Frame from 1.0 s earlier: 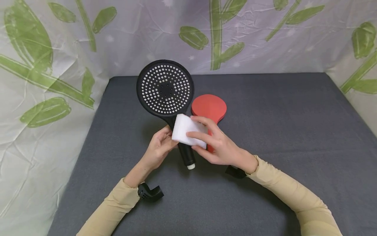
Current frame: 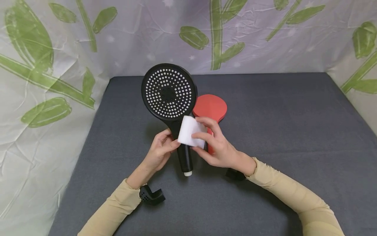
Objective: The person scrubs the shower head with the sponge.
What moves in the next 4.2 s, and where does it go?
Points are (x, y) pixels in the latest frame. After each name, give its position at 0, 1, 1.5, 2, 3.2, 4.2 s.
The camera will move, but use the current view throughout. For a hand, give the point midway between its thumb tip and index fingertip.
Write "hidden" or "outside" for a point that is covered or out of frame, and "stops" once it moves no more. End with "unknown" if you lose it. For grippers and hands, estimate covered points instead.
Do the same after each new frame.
black shower head: (173, 108) (173, 110) (166, 107) (171, 107) (165, 107) (165, 106)
white sponge: (191, 132) (188, 133) (183, 162) (189, 128) (185, 126) (185, 124)
left hand: (177, 137) (177, 132) (174, 127) (177, 135) (173, 136) (170, 131)
right hand: (189, 144) (187, 144) (187, 165) (187, 138) (184, 137) (183, 135)

